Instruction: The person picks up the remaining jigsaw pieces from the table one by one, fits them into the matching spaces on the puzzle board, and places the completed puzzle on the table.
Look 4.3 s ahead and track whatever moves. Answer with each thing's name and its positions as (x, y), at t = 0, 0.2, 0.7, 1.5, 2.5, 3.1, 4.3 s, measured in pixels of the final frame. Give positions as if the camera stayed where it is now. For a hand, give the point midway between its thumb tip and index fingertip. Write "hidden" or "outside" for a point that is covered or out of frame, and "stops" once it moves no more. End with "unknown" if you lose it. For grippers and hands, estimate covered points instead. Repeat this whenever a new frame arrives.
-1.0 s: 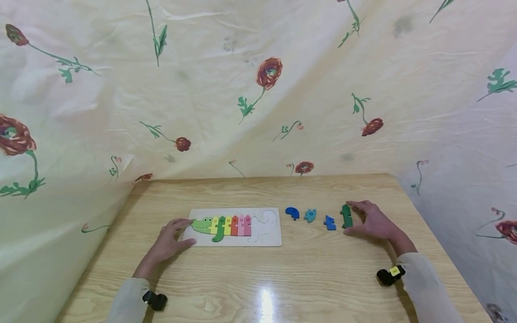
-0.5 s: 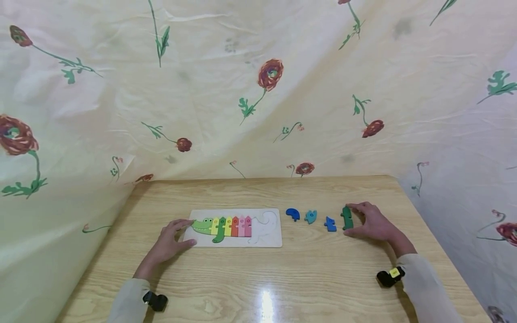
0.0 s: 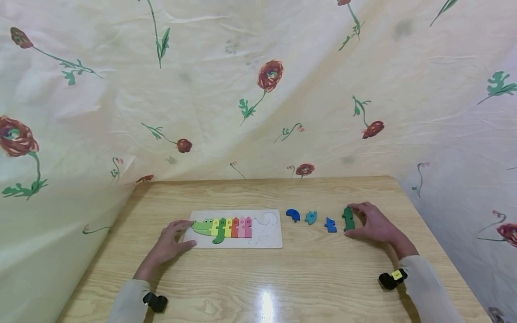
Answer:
dark green crocodile leg puzzle piece: (348, 218) (348, 217) (345, 212) (330, 210) (301, 207) (281, 211) (261, 223)
right hand: (355, 219) (354, 218) (350, 214) (335, 211) (307, 209) (287, 212) (266, 224)

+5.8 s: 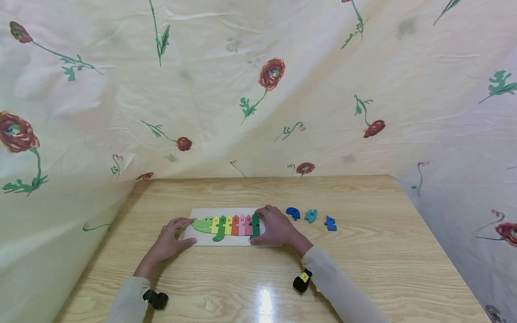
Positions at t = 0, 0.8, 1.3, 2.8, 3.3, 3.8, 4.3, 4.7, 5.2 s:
right hand: (261, 227) (260, 229) (261, 225) (325, 218) (337, 223) (338, 224) (339, 225) (340, 227) (336, 222)

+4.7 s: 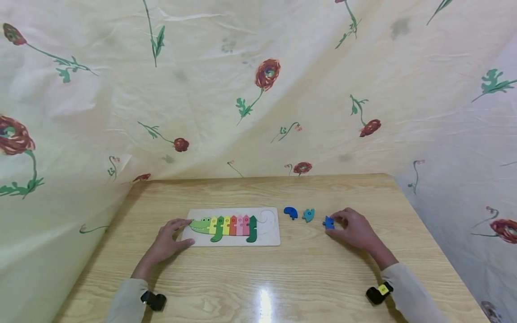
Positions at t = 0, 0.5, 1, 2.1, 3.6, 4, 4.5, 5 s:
blue crocodile body puzzle piece: (329, 223) (324, 218) (314, 214) (281, 213) (261, 224) (260, 225) stops
right hand: (337, 225) (333, 221) (322, 218) (289, 217) (268, 228) (268, 229) (268, 230) (275, 219)

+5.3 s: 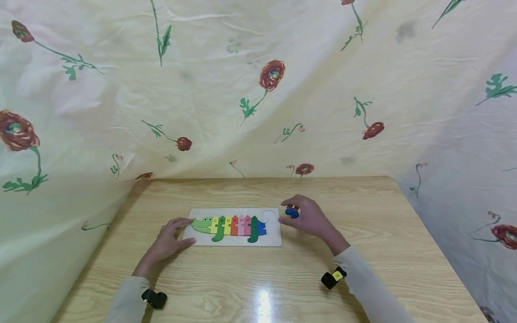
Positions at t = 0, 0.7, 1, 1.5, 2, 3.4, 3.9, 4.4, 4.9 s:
light blue puzzle piece: (311, 215) (311, 215) (311, 215) (311, 215) (310, 216) (309, 214) (300, 213) (289, 213) (280, 215)
right hand: (289, 213) (315, 209) (319, 211) (321, 215) (319, 217) (317, 217) (308, 216) (298, 216) (288, 218)

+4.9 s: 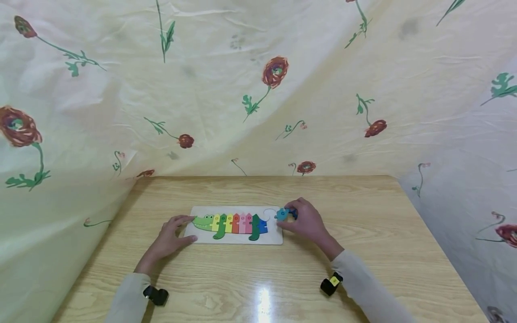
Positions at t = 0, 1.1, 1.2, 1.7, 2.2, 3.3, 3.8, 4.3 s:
light blue puzzle piece: (282, 214) (273, 221) stops
right hand: (290, 217) (281, 224) (281, 225) (280, 225) (280, 225) (298, 213) (305, 211) (304, 212)

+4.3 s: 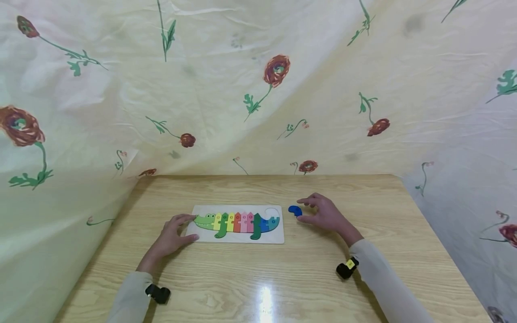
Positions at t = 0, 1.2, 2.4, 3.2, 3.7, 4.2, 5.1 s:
dark blue curved tail tip puzzle piece: (296, 210) (295, 210) (295, 205) (282, 206) (275, 204) (272, 205) (270, 209)
right hand: (306, 211) (305, 213) (304, 209) (292, 208) (284, 207) (281, 209) (280, 213)

